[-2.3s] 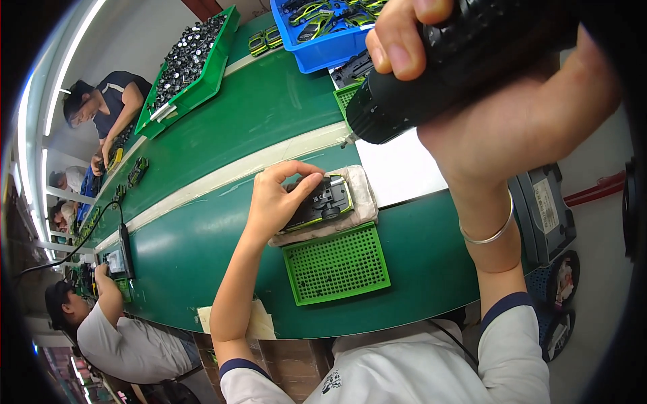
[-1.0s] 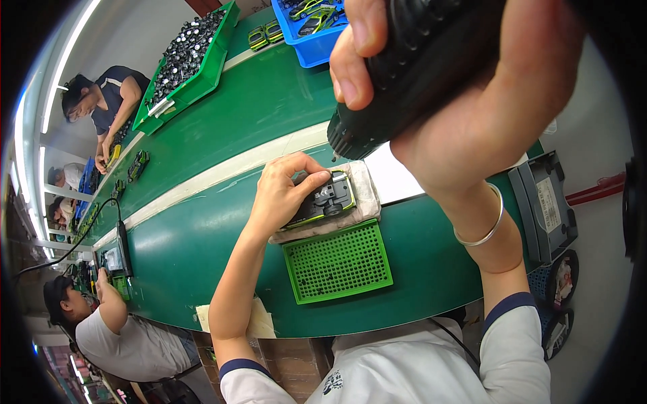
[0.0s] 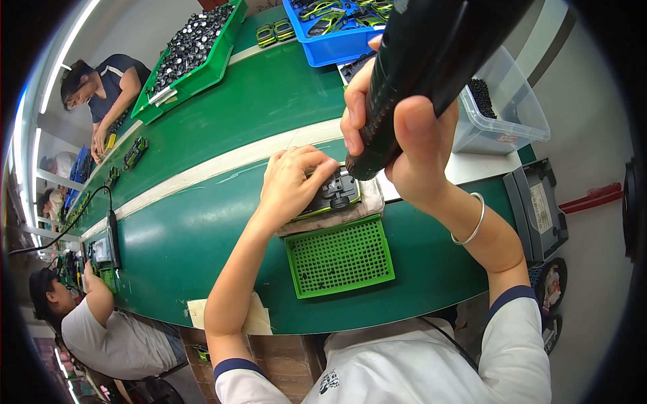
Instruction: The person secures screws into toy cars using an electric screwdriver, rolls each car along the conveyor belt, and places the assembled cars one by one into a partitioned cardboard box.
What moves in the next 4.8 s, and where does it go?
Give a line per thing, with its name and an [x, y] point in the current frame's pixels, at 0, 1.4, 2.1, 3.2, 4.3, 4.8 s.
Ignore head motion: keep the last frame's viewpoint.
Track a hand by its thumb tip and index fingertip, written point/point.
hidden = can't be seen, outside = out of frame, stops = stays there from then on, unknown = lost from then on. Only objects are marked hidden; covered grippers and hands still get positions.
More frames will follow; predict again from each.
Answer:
black electric screwdriver: [425, 66] [474, 80] [453, 84] [414, 160] [411, 174] [465, 173]
left hand: [333, 164]/[329, 164] [333, 169]/[330, 165] [333, 169]/[325, 168] [332, 167]/[326, 164] [325, 180]/[323, 170] [360, 250]/[352, 245]
right hand: [423, 111]/[363, 43] [523, 131]/[398, 28] [481, 122]/[381, 37] [419, 261]/[349, 157] [414, 279]/[329, 162] [548, 271]/[405, 101]

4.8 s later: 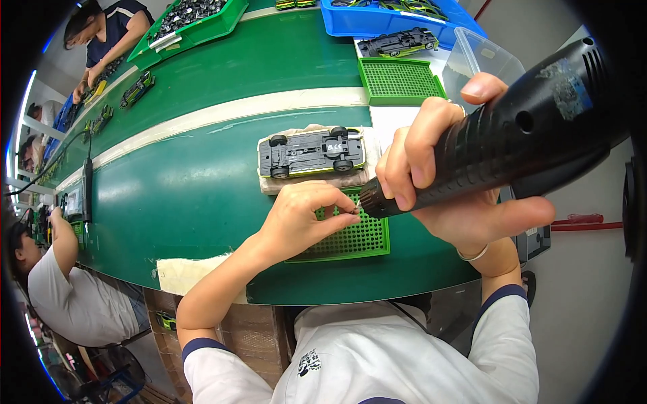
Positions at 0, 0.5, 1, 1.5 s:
black electric screwdriver: [505, 136] [499, 137] [511, 146] [398, 27]
left hand: [356, 219]/[348, 212] [344, 222]/[336, 212] [354, 218]/[350, 209] [306, 195]/[287, 118]
right hand: [565, 239]/[459, 64] [547, 252]/[420, 96] [537, 269]/[480, 90] [442, 58]/outside

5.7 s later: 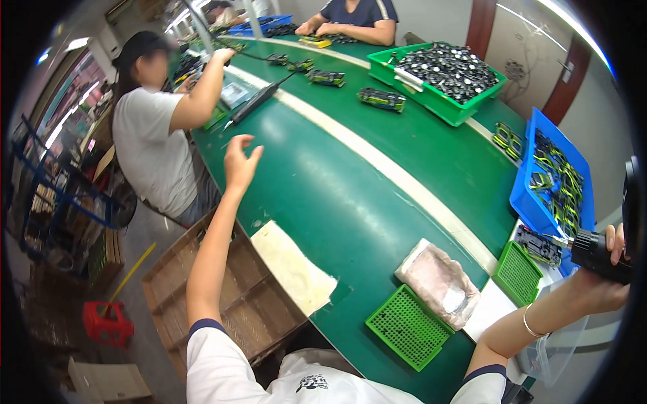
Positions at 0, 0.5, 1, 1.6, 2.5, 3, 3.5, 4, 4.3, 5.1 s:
black electric screwdriver: hidden hidden hidden [545, 327] [521, 331] [515, 345] [521, 331] [540, 324] [532, 252] [595, 310]
lime and black toy car: [381, 99] [386, 103] [450, 238] [447, 283] [443, 280] [444, 279] [444, 279] [442, 279] stops
left hand: [261, 148]/[250, 137] [373, 111]/[381, 97] [421, 249]/[439, 234] [428, 294]/[446, 284] [406, 280]/[444, 245] [407, 274]/[440, 243] [411, 272]/[442, 241] [429, 258]/[442, 248] [429, 263]/[440, 251] [484, 263]/[499, 237]

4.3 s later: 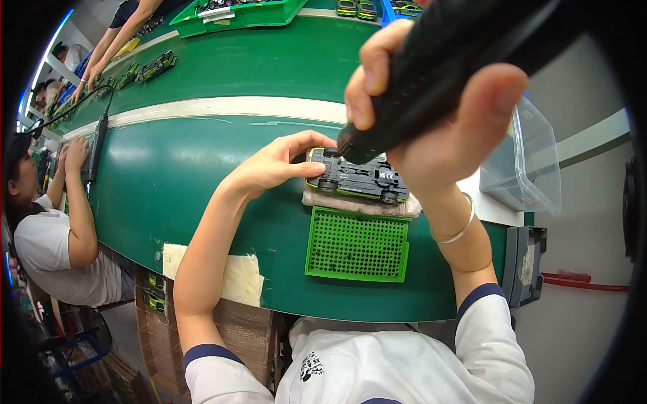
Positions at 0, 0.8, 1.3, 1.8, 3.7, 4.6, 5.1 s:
black electric screwdriver: [445, 66] [564, 119] [541, 110] [552, 111] [433, 45] [322, 46] [532, 68]
left hand: [328, 169]/[336, 147] [394, 130]/[393, 93] [382, 130]/[381, 102] [408, 163]/[407, 144] [321, 168]/[316, 113] [314, 185]/[317, 156] [315, 202]/[328, 149]
right hand: [568, 120]/[401, 21] [600, 146]/[575, 81] [604, 143]/[561, 52] [609, 136]/[564, 52] [424, 104]/[383, 6] [270, 136]/[288, 73] [605, 104]/[536, 4]

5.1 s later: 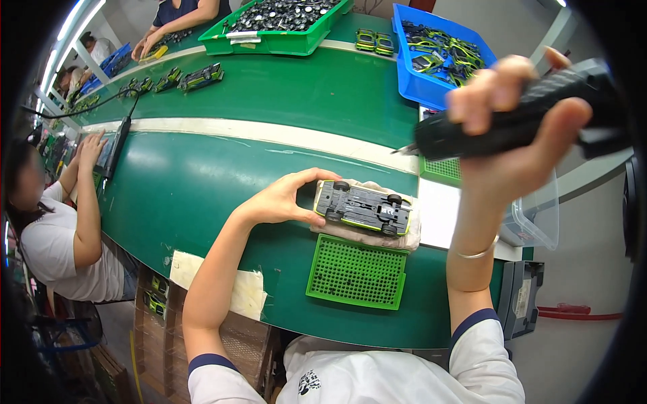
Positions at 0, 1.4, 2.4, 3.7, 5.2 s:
black electric screwdriver: [521, 113] [548, 183] [461, 238] [542, 215] hidden
left hand: [323, 228]/[340, 180] [354, 231]/[365, 172] [345, 233]/[358, 175] [365, 235]/[377, 203] [340, 219]/[346, 166]
right hand: [588, 140]/[530, 47] [598, 224]/[565, 153] [429, 322]/[417, 207] [568, 294]/[533, 141] unknown

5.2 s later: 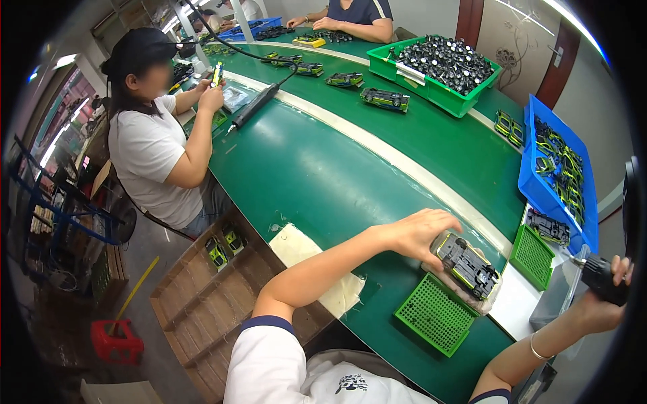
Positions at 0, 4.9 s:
lime and black toy car: [466, 266] [199, 270]
left hand: [439, 268]/[464, 230] [191, 217]/[173, 216]

